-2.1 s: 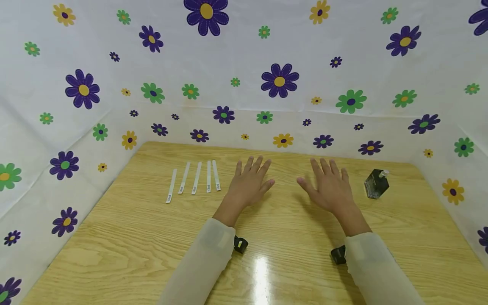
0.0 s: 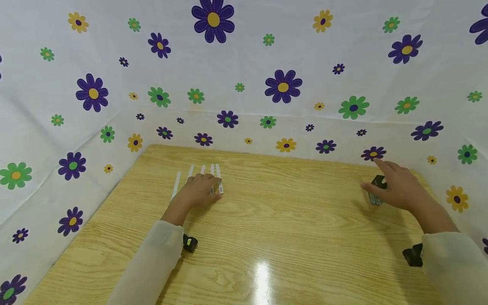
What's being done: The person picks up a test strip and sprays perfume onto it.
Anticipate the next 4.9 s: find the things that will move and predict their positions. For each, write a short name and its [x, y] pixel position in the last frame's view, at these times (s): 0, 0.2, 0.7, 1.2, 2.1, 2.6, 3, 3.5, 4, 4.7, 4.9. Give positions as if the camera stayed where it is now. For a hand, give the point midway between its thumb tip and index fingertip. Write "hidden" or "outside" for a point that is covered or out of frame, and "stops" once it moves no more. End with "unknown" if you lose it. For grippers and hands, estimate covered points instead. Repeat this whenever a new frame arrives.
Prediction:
dark glass perfume bottle: [377, 188] [377, 188] [377, 188] [378, 190] [377, 190] [377, 190] [377, 189] [372, 189] [363, 180] [340, 175] [334, 174]
white paper test strip: [220, 179] [220, 179] [220, 179] [218, 177] [217, 177] [219, 176] [225, 180] [226, 180] [232, 172] [250, 171] [256, 169]
left hand: [224, 187] [223, 187] [225, 187] [226, 190] [220, 188] [219, 189] [216, 187] [219, 181] [225, 178] [241, 176] [247, 174]
right hand: [365, 173] [369, 176] [374, 181] [375, 183] [373, 183] [372, 184] [372, 184] [368, 181] [359, 172] [332, 169] [327, 169]

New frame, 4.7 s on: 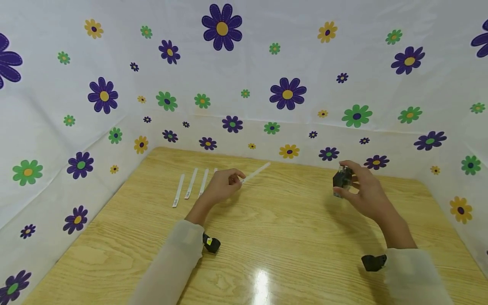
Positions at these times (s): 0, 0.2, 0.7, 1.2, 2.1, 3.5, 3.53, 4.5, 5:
dark glass perfume bottle: [342, 180] [337, 179] [324, 177] [314, 177] [313, 177] [313, 178] [313, 178] [316, 177] [319, 176]
white paper test strip: [255, 173] [260, 171] [277, 169] [286, 170] [290, 170] [291, 170] [291, 170] [290, 170] [284, 171]
left hand: [244, 180] [250, 179] [266, 176] [277, 176] [280, 176] [280, 177] [280, 176] [279, 176] [273, 179]
right hand: [335, 175] [329, 175] [317, 173] [307, 172] [307, 170] [307, 172] [307, 172] [310, 171] [313, 170]

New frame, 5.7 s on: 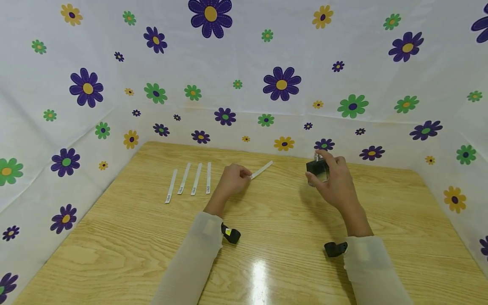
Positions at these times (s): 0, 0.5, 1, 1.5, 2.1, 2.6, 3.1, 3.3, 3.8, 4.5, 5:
white paper test strip: [171, 186] [171, 186] [171, 186] [171, 186] [171, 186] [171, 186] [175, 186] [173, 187] [175, 187] [178, 179] [193, 175]
left hand: [252, 176] [250, 176] [242, 172] [224, 171] [197, 176] [184, 184] [178, 190] [175, 189] [174, 189] [177, 181] [188, 178]

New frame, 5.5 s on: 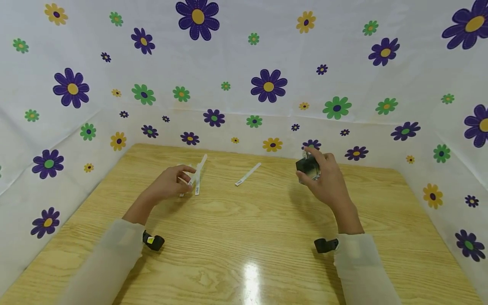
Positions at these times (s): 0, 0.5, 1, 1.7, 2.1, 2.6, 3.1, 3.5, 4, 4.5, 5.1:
dark glass perfume bottle: [307, 167] [305, 167] [301, 170] [300, 171] [299, 171] [298, 171] [297, 171] [294, 172] stops
white paper test strip: [197, 170] [219, 169] [241, 172] [264, 171] [268, 169] [269, 168] [272, 170] [272, 169] [271, 169] [273, 169] [270, 172]
left hand: [197, 179] [217, 178] [237, 179] [259, 178] [264, 176] [265, 176] stops
right hand: [300, 161] [298, 162] [294, 165] [293, 165] [292, 165] [290, 166] [289, 167] [287, 168] stops

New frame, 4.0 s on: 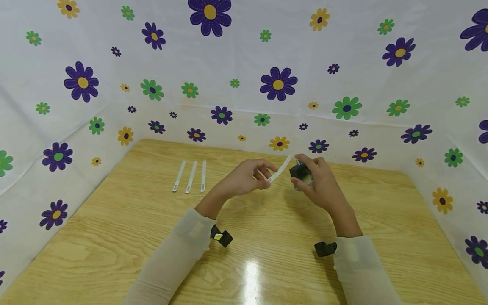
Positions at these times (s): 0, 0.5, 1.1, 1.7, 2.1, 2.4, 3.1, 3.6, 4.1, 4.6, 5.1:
white paper test strip: [281, 169] [281, 169] [278, 172] [279, 171] [273, 172] [270, 175] [268, 174] [267, 174] [264, 178] stops
left hand: [275, 177] [274, 177] [275, 178] [273, 178] [268, 179] [265, 180] [264, 179] [262, 180] [259, 180] [251, 177] [233, 175]

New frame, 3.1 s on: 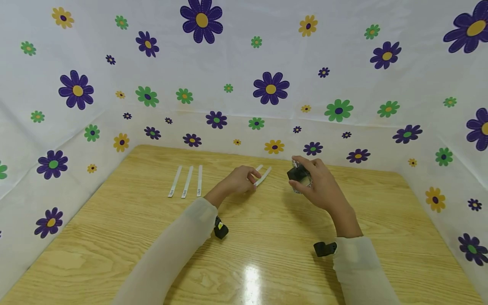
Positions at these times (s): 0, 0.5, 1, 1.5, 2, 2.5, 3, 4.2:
left hand: [260, 182] [258, 183] [254, 183] [246, 180] [228, 178] [202, 180] [181, 182] [178, 184]

